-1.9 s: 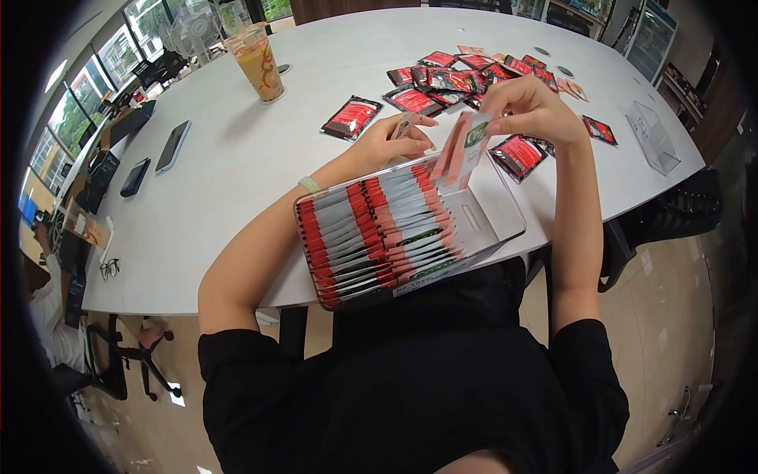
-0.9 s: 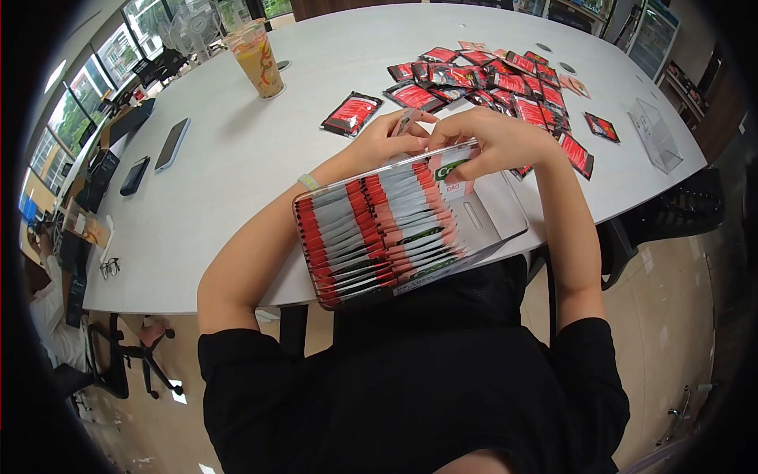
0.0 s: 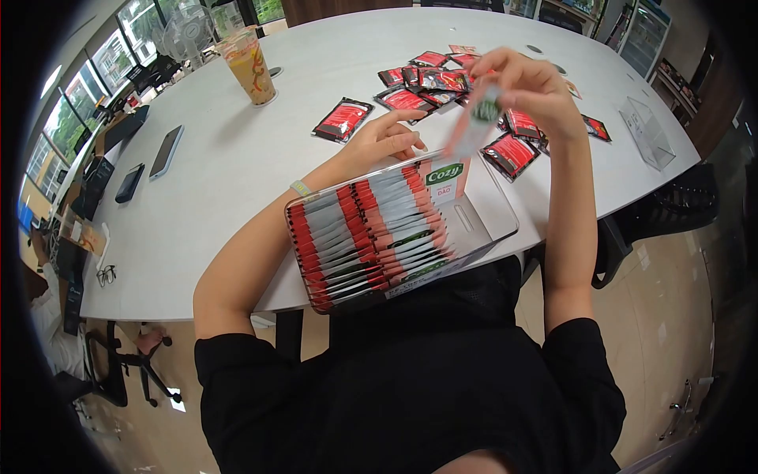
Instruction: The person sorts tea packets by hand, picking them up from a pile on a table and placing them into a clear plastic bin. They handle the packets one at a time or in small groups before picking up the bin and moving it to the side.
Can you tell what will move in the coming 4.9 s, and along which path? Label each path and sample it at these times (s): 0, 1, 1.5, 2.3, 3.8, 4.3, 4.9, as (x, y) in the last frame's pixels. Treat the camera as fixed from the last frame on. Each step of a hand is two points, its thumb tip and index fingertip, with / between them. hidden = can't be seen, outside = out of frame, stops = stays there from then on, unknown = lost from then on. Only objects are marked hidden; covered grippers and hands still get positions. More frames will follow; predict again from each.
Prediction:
pink Cozy tea packet: (476, 121) (447, 184) (455, 186) stops
stack of pink Cozy tea packets: hidden hidden hidden hidden (564, 70) (394, 104) (391, 120)
left hand: (414, 136)/(423, 118) (411, 130)/(424, 128) (421, 156)/(425, 141) (407, 136)/(407, 125) (410, 132)/(411, 126) (396, 100)/(402, 116) (394, 116)/(392, 112)
right hand: (501, 103)/(500, 100) (467, 159)/(475, 141) (563, 90)/(566, 89) (553, 89)/(555, 81) (553, 74)/(571, 62) (409, 129)/(404, 115) (522, 104)/(526, 76)

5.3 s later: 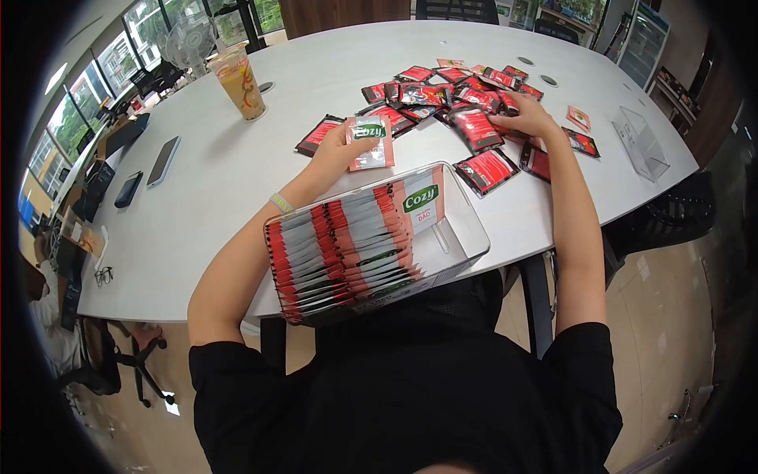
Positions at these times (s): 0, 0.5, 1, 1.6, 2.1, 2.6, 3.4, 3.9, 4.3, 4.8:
stack of pink Cozy tea packets: (370, 141) (370, 138) (360, 136) (356, 135) (354, 134) (355, 132) (346, 126) (352, 125) (349, 129) (360, 131)
pink Cozy tea packet: hidden hidden (524, 127) (522, 115) (379, 121) (364, 127) hidden hidden hidden hidden
pink Cozy tea packet: hidden (527, 138) (527, 138) (527, 138) (527, 138) (527, 138) (529, 130) (382, 110) (357, 120) hidden
left hand: (375, 142)/(374, 130) (375, 137)/(371, 128) (364, 132)/(362, 128) (361, 121)/(365, 119) (353, 112)/(372, 115) (366, 131)/(371, 125) (368, 131)/(357, 108) (374, 126)/(369, 115) (374, 136)/(373, 127) (357, 150)/(369, 120)
right hand: (491, 126)/(506, 95) (517, 123)/(530, 116) (516, 121)/(534, 120) (527, 105)/(537, 108) (403, 133)/(400, 130) (398, 146)/(400, 133) (528, 134)/(546, 139) (388, 119)/(407, 122) (373, 113)/(375, 131) (461, 53)/(466, 49)

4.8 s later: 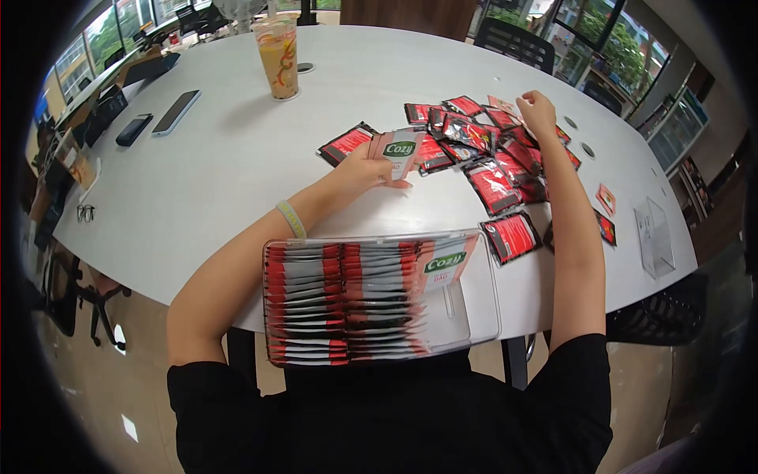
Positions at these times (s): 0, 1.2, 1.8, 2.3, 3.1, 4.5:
stack of pink Cozy tea packets: (397, 155) (381, 146) (366, 134) (366, 132) (382, 139) (392, 169)
pink Cozy tea packet: (501, 105) (493, 112) (401, 137) (400, 147) (402, 162) hidden
left hand: (389, 176)/(409, 145) (392, 147)/(395, 136) (398, 146)/(388, 123) (382, 135)/(383, 127) (398, 145)/(399, 134) (391, 121)/(423, 154)
right hand: (517, 99)/(523, 97) (510, 95)/(502, 88) (423, 129)/(420, 125) (465, 113)/(457, 115) (408, 151)/(412, 145) (395, 167)/(406, 124)

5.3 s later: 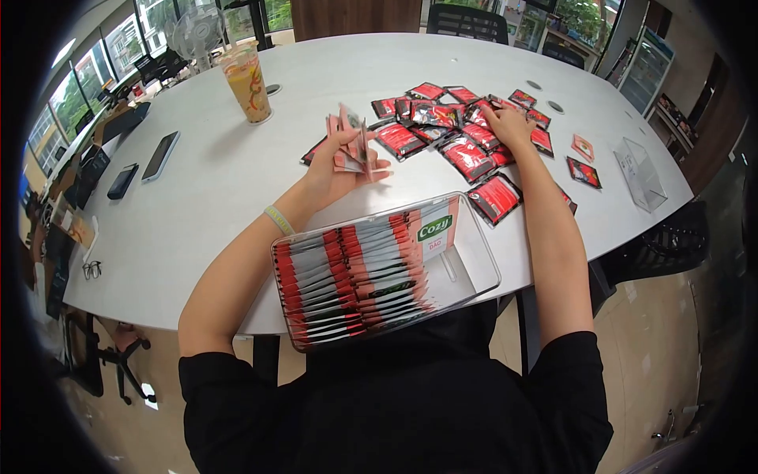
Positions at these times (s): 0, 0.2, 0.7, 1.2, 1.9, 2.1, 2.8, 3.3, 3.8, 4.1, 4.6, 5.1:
stack of pink Cozy tea packets: (351, 142) (350, 141) (346, 138) (340, 149) (347, 146) (349, 150) (361, 147) (357, 148) (362, 156) (362, 150) (365, 151) (356, 149)
left hand: (353, 128)/(375, 136) (355, 128)/(374, 134) (349, 125)/(359, 139) (339, 115)/(357, 136) (333, 118)/(371, 128) (347, 122)/(377, 130) (356, 126)/(375, 125) (364, 140)/(383, 138) (371, 147)/(384, 143) (358, 133)/(382, 128) (372, 143)/(389, 142) (366, 138)/(377, 141)
right hand: (482, 107)/(496, 115) (481, 114)/(498, 118) (383, 122)/(401, 109) (393, 125)/(396, 106) (360, 181)/(357, 138) (364, 171)/(369, 157) (380, 152)/(384, 128) (368, 159)/(379, 111) (358, 195)/(355, 109) (367, 184)/(360, 104) (358, 189)/(367, 104) (536, 112)/(542, 111)

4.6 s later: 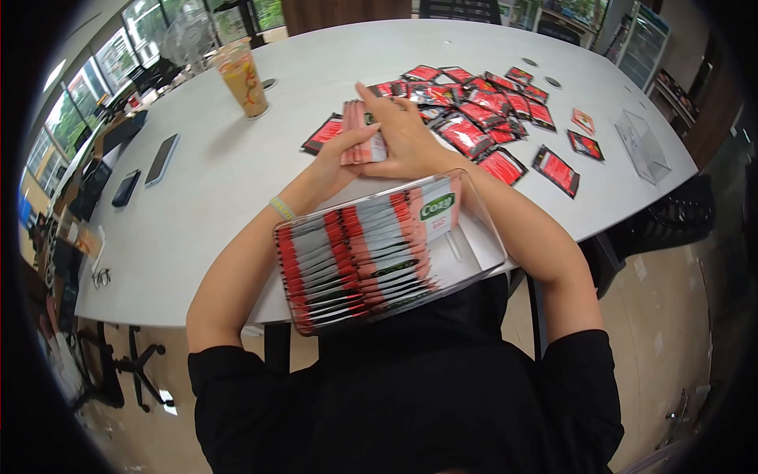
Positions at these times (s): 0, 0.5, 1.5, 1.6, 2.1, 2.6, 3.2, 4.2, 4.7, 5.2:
stack of pink Cozy tea packets: (364, 133) (355, 133) (364, 134) (364, 135) (365, 137) (375, 150) (367, 138) stops
pink Cozy tea packet: (583, 121) (583, 121) (568, 113) (565, 112) (454, 114) (408, 147) hidden hidden hidden hidden
pink Cozy tea packet: hidden hidden hidden hidden (581, 125) (581, 125) hidden (550, 104) (556, 105) (450, 199)
left hand: (370, 124)/(387, 123) (363, 121)/(375, 124) (382, 131)/(380, 122) (378, 131)/(382, 122) (384, 137)/(379, 117) (382, 165)/(380, 121) (372, 144)/(378, 124) (378, 140)/(357, 112) stops
right hand: (359, 171)/(362, 87) (533, 87)/(539, 86) (566, 117)/(570, 111) (564, 114)/(566, 111) (459, 97)/(448, 95) (398, 123)/(393, 117) (562, 112)/(570, 104) (549, 109)/(551, 107) (565, 104)/(563, 99) (469, 201)/(463, 185)

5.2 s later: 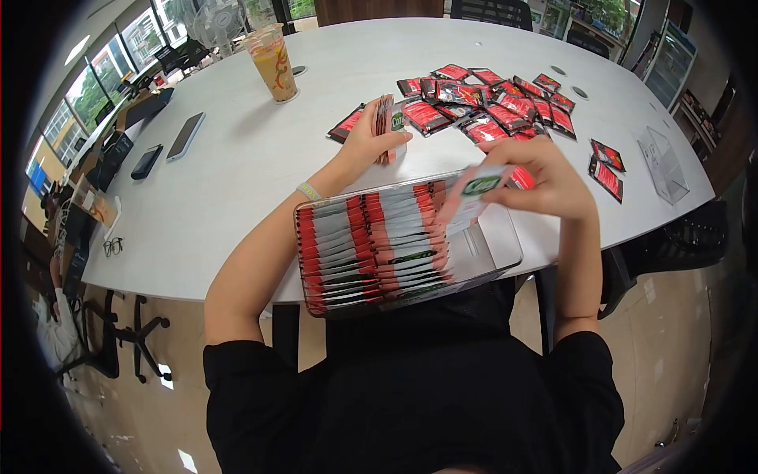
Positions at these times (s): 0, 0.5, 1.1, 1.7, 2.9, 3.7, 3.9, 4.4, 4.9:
stack of pink Cozy tea packets: (390, 128) (390, 127) (391, 129) (401, 133) (399, 133) (406, 141) (400, 137) stops
pink Cozy tea packet: (474, 196) (459, 218) (459, 212) (458, 212) hidden hidden hidden hidden hidden
pink Cozy tea packet: hidden hidden hidden (410, 132) (462, 217) (456, 222) (456, 222) (456, 222) hidden
pink Cozy tea packet: hidden hidden hidden hidden hidden (416, 137) (418, 125) (504, 169) (462, 213)
left hand: (409, 136)/(391, 105) (411, 133)/(392, 101) (411, 135)/(393, 102) (411, 141)/(425, 138) (411, 131)/(422, 125) (419, 133)/(429, 125) (417, 132)/(420, 122) stops
right hand: (492, 199)/(487, 183) (480, 222)/(468, 184) (458, 219)/(427, 153) (418, 153)/(410, 97) (482, 204)/(479, 169) (424, 152)/(412, 114) (426, 140)/(421, 112) (513, 180)/(512, 154) (482, 210)/(478, 191)

